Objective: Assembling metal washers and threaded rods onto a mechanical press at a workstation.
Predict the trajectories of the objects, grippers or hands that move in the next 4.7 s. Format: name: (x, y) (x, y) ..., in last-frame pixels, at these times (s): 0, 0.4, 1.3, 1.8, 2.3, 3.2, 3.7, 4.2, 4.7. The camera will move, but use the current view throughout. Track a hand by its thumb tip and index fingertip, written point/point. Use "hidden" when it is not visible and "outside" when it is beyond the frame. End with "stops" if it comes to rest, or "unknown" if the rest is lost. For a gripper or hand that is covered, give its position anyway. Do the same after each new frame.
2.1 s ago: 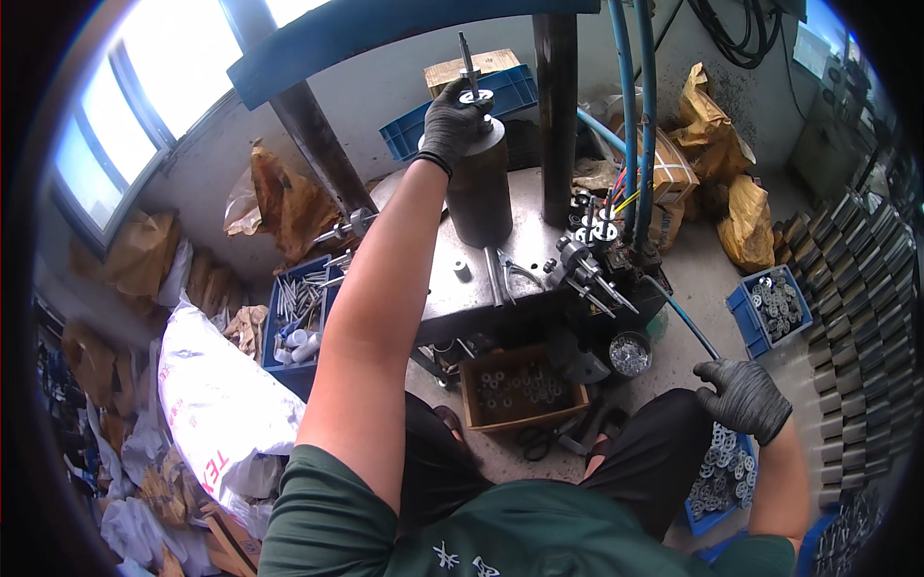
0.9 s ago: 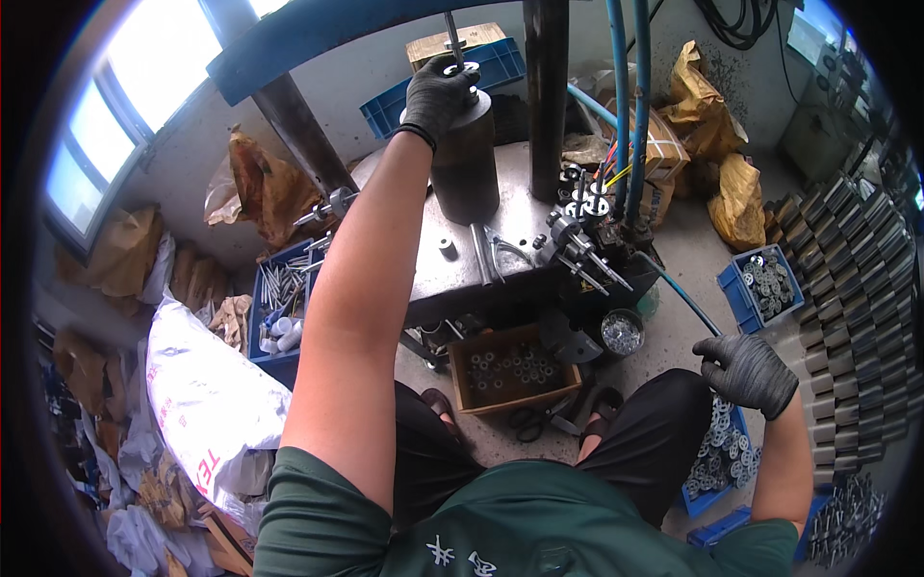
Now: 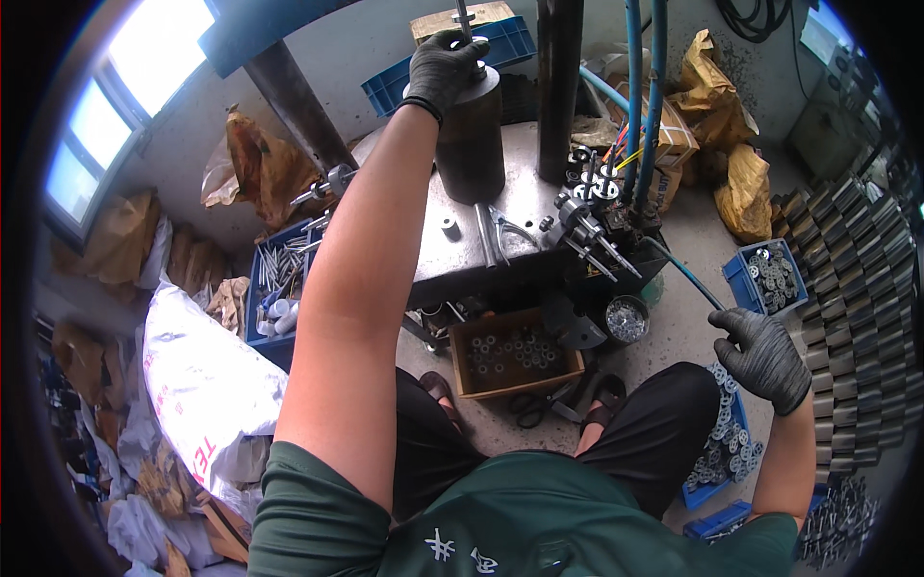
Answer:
blue press lever with ball knob: (696, 283) (695, 279) (698, 296) (695, 279) (707, 274) (695, 184) (723, 280) stops
steel shaft with round metal hub: (468, 36) (469, 36) (467, 35) (467, 35) (471, 36) (471, 53) (545, 341) (543, 370) (542, 330)
left hand: (490, 45)/(477, 40) (488, 45)/(479, 45) (489, 44)/(480, 45) (490, 43)/(481, 45) (488, 49)/(475, 43) (496, 73)/(489, 49) (547, 336)/(568, 311) (547, 343)/(561, 321) (544, 331)/(549, 305)
right hand: (726, 341)/(720, 316) (727, 336)/(720, 312) (720, 361)/(713, 342) (727, 338)/(721, 319) (748, 286)/(744, 266) (713, 88)/(714, 90) (672, 328)/(685, 310) (566, 310)/(540, 320) (590, 326)/(576, 329)

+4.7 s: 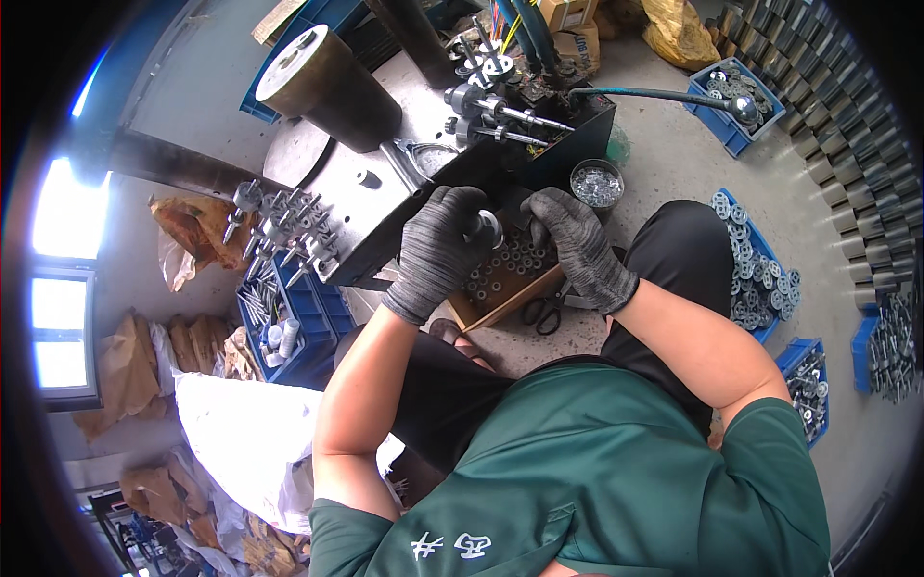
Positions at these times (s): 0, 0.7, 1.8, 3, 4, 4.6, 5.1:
steel shaft with round metal hub: (487, 229) (599, 208) (783, 436) hidden hidden hidden hidden
steel shaft with round metal hub: hidden hidden hidden (288, 232) (275, 240) (363, 167) (361, 160)
left hand: (490, 229)/(481, 201) (440, 190)/(443, 167) (457, 243)/(463, 227) (274, 241)/(277, 239) (288, 194)/(292, 195) (373, 155)/(373, 163) (376, 175)/(367, 167)
right hand: (532, 202)/(522, 213) (608, 167)/(585, 172) (801, 439)/(798, 432) (568, 230)/(559, 221) (377, 177)/(374, 164) (310, 79)/(304, 69) (318, 27)/(326, 13)

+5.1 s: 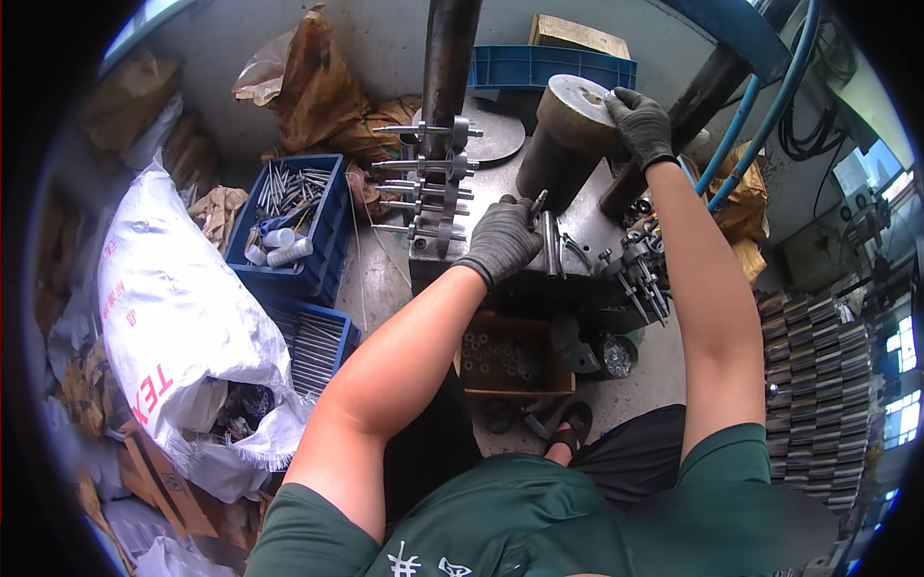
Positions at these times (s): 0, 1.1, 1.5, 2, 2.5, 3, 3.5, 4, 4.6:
blue press lever with ball knob: (734, 350) (734, 350) (734, 350) (734, 350) (734, 350) (723, 333) (702, 355) stops
steel shaft with round metal hub: (531, 208) (522, 207) (600, 57) (601, 65) (609, 64) stops
left hand: (533, 231)/(526, 215) (538, 232)/(530, 205) (612, 72)/(604, 47) (608, 75)/(606, 51) (624, 84)/(612, 56) stops
right hand: (611, 95)/(617, 90) (604, 352)/(595, 336) (579, 360)/(570, 352) (575, 391)/(571, 376) (595, 393)/(591, 371) (733, 380)/(737, 358) (706, 419)/(704, 411) (705, 418)/(705, 414) (715, 410)/(709, 396)

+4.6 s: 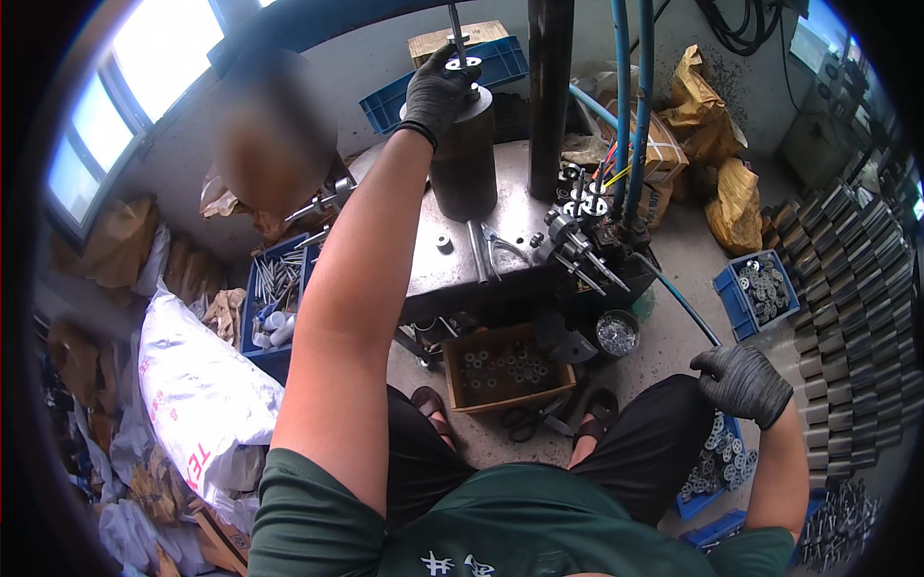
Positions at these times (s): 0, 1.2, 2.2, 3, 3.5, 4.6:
blue press lever with ball knob: (686, 306) (683, 303) (684, 299) (696, 266) (682, 205) (708, 283)
steel shaft with round metal hub: (462, 58) (461, 58) (462, 57) (457, 59) (457, 61) (550, 395)
left hand: (484, 71)/(465, 48) (478, 69)/(467, 65) (483, 71)/(468, 65) (479, 70)/(465, 64) (479, 75)/(466, 59) (542, 370)/(555, 351)
right hand: (710, 370)/(703, 355) (707, 371)/(704, 359) (709, 367)/(703, 353) (736, 240)/(736, 224) (703, 103)/(708, 98) (577, 336)/(545, 351)

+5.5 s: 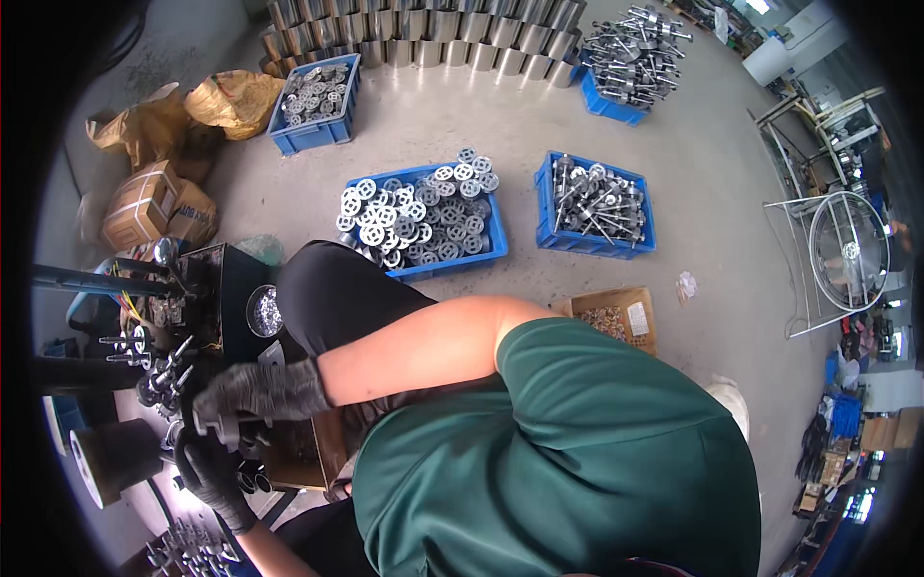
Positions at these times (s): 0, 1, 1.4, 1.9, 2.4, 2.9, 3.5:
steel shaft with round metal hub: (238, 428) (639, 265) (675, 235) (641, 252) hidden hidden hidden
left hand: (193, 448)/(187, 433) (218, 471)/(212, 464) (227, 483)/(221, 476) (236, 475)/(227, 459) (265, 440)/(254, 432) (253, 432)/(249, 418) (269, 424)/(271, 420)
right hand: (204, 408)/(209, 428) (652, 233)/(646, 239) (665, 222)/(664, 230) (606, 228)/(608, 234) (547, 172)/(543, 167) (262, 334)/(260, 349) (258, 405)/(265, 428)

